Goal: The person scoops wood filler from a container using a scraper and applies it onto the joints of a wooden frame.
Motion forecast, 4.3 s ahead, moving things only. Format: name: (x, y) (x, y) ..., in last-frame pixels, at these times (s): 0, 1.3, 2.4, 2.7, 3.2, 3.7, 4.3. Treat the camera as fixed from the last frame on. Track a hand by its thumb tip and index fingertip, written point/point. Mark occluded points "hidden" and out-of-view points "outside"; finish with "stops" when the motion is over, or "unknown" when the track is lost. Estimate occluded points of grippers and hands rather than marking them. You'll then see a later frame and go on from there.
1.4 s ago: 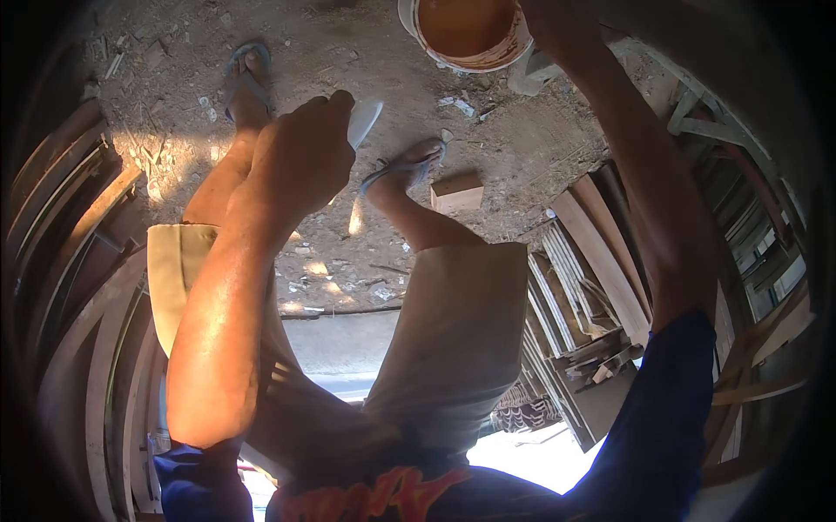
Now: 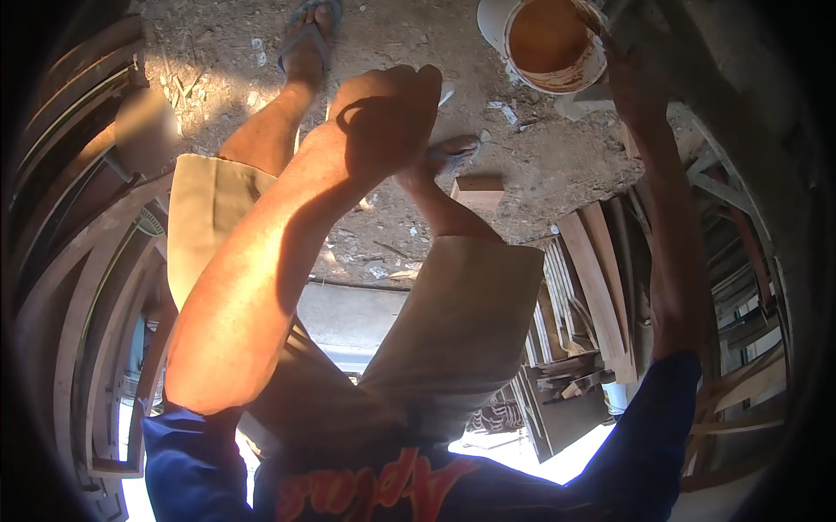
round white plastic lid: (441, 99) (441, 80) hidden hidden hidden (436, 52) (450, 48)
metal scraper with wooden handle: (598, 29) (603, 42) (593, 34) (585, 63) (583, 67) (577, 77) (585, 85)
left hand: (411, 113)/(417, 94) (403, 100)/(415, 81) (393, 92)/(405, 73) (398, 86)/(408, 66) (398, 84)/(408, 67) (401, 73)/(409, 56) (414, 68)/(423, 50)
right hand: (615, 64)/(601, 35) (625, 58)/(606, 30) (600, 69)/(601, 61) (596, 74)/(598, 70) (588, 78)/(588, 77) (583, 91)/(581, 85) (593, 95)/(595, 103)

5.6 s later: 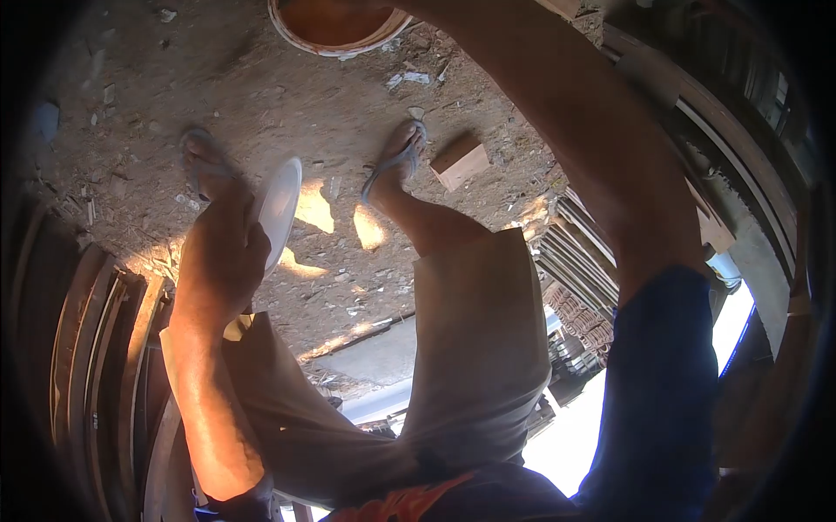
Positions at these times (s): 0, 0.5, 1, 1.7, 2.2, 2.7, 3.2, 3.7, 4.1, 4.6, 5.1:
round white plastic lid: hidden (271, 201) (261, 203) (260, 178) (267, 177) (281, 166) (263, 124) (264, 129) (261, 97) (256, 90) (253, 87)
metal scraper with wooden handle: hidden hidden hidden outside outside outside outside outside (388, 9) (386, 13) (377, 18)

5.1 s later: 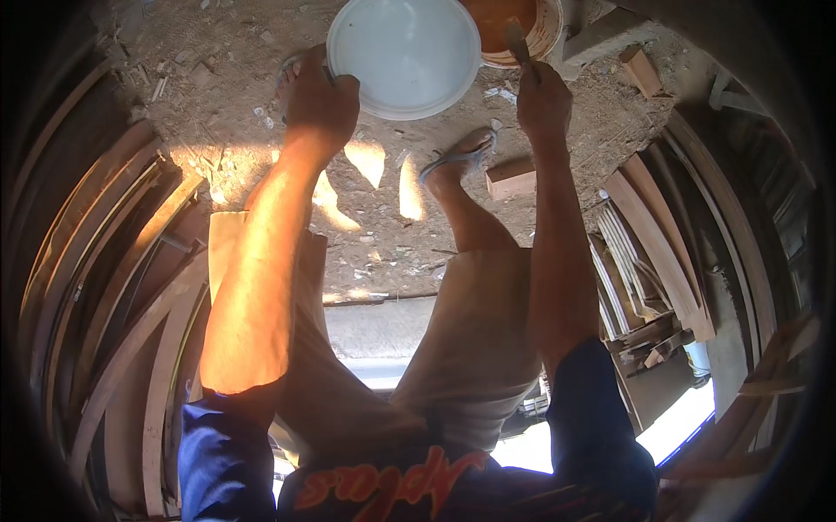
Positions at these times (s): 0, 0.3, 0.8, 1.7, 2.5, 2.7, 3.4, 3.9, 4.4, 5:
round white plastic lid: (404, 52) (406, 51) (409, 45) (509, 20) stops
metal scraper with wooden handle: (520, 50) (551, 50) (540, 49) (613, 113) (591, 157) (388, 392) hidden (740, 458) (775, 390) (778, 381)
left hand: (347, 77)/(337, 52) (347, 79)/(331, 51) (349, 73)/(333, 45) (447, 11)/outside (429, 18)/outside (227, 148)/(208, 123) (320, 427)/(294, 389) unknown
right hand: (529, 71)/(532, 70) (558, 73)/(559, 69) (548, 73)/(544, 73) (613, 145)/(601, 134) (588, 204)/(572, 187) (429, 426)/(400, 397) unknown

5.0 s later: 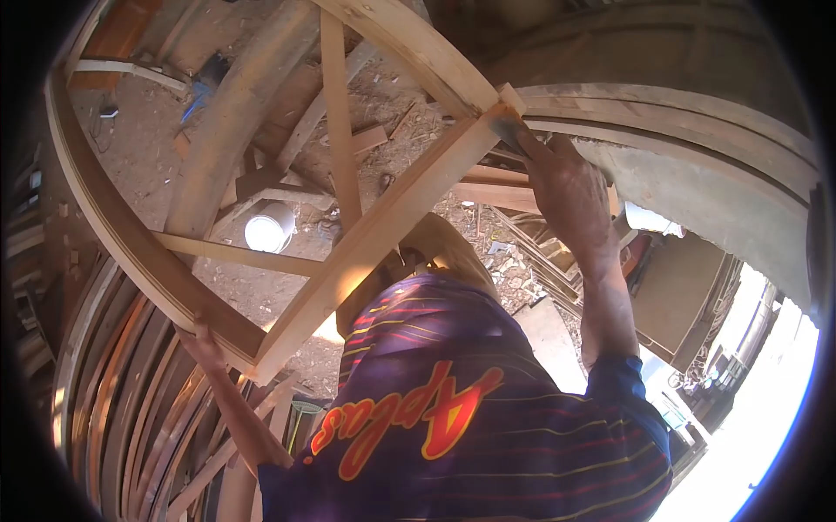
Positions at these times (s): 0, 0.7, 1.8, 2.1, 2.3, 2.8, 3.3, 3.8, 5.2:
metal scraper with wooden handle: (515, 134) (500, 141) (524, 139) (532, 148) (527, 156) (513, 139) (509, 110) (501, 104) (503, 203)
right hand: (536, 158)/(527, 132) (523, 166)/(512, 140) (544, 172)/(540, 142) (542, 172)/(539, 141) (543, 176)/(537, 146) (543, 157)/(529, 126) (520, 94)/(520, 87) (503, 87)/(516, 79) (505, 216)/(501, 189)

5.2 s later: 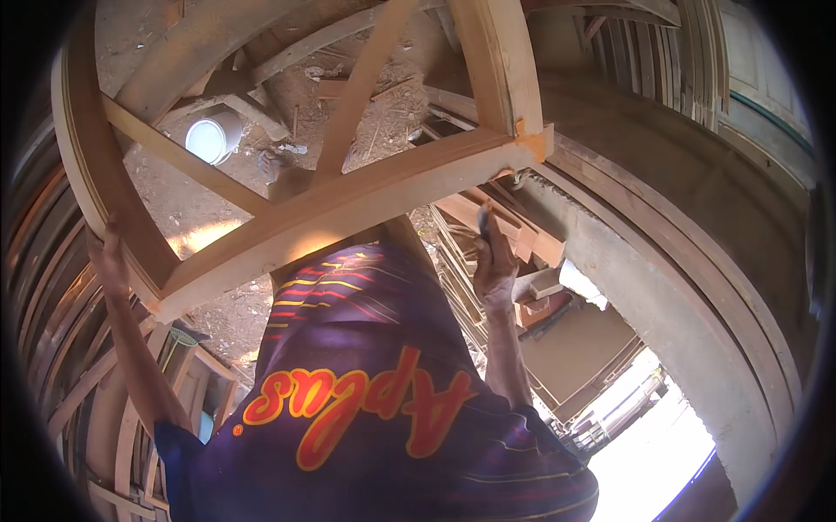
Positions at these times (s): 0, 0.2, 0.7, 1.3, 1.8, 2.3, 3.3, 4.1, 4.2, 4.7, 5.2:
metal scraper with wooden handle: (487, 224) (530, 214) (495, 200) (522, 159) (520, 169) (537, 148) (515, 147) (528, 153) (521, 146) (528, 144) (532, 135)
right hand: (482, 237)/(492, 211) (520, 235)/(524, 214) (503, 222)/(496, 211) (531, 184)/(532, 157) (536, 199)/(536, 171) (549, 166)/(550, 167) (538, 168)/(529, 148) (555, 176)/(537, 143) (547, 171)/(530, 139) (554, 175)/(545, 144) (551, 158)/(545, 135)

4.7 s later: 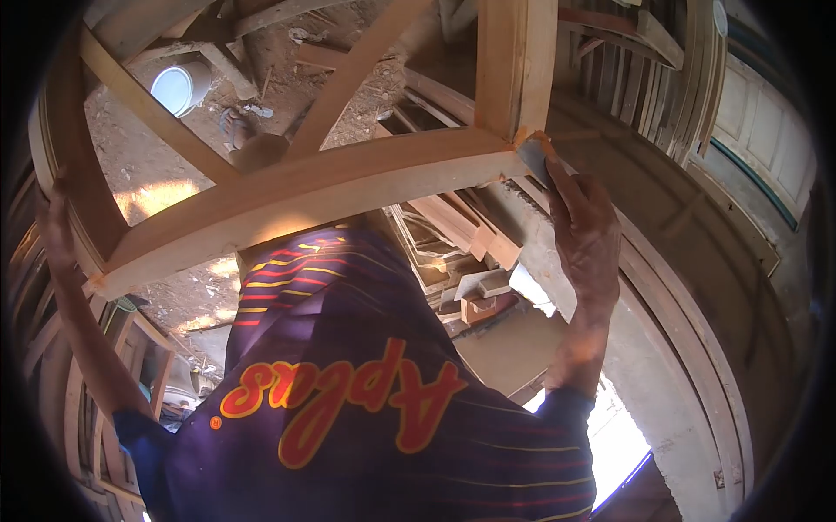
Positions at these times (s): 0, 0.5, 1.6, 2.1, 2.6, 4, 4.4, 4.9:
metal scraper with wooden handle: (537, 161) (543, 152) (488, 191) (424, 217) (494, 222) (481, 211) (497, 225) (515, 157)
left hand: (59, 176)/(56, 161) (67, 164)/(58, 139) (65, 162)/(62, 145) stops
right hand: (555, 195)/(554, 165) (558, 180)/(556, 155) (467, 205)/(495, 180) (433, 245)/(441, 219) (489, 251)/(478, 237) (478, 244)/(475, 232) (499, 251)/(482, 249) (539, 184)/(539, 170)

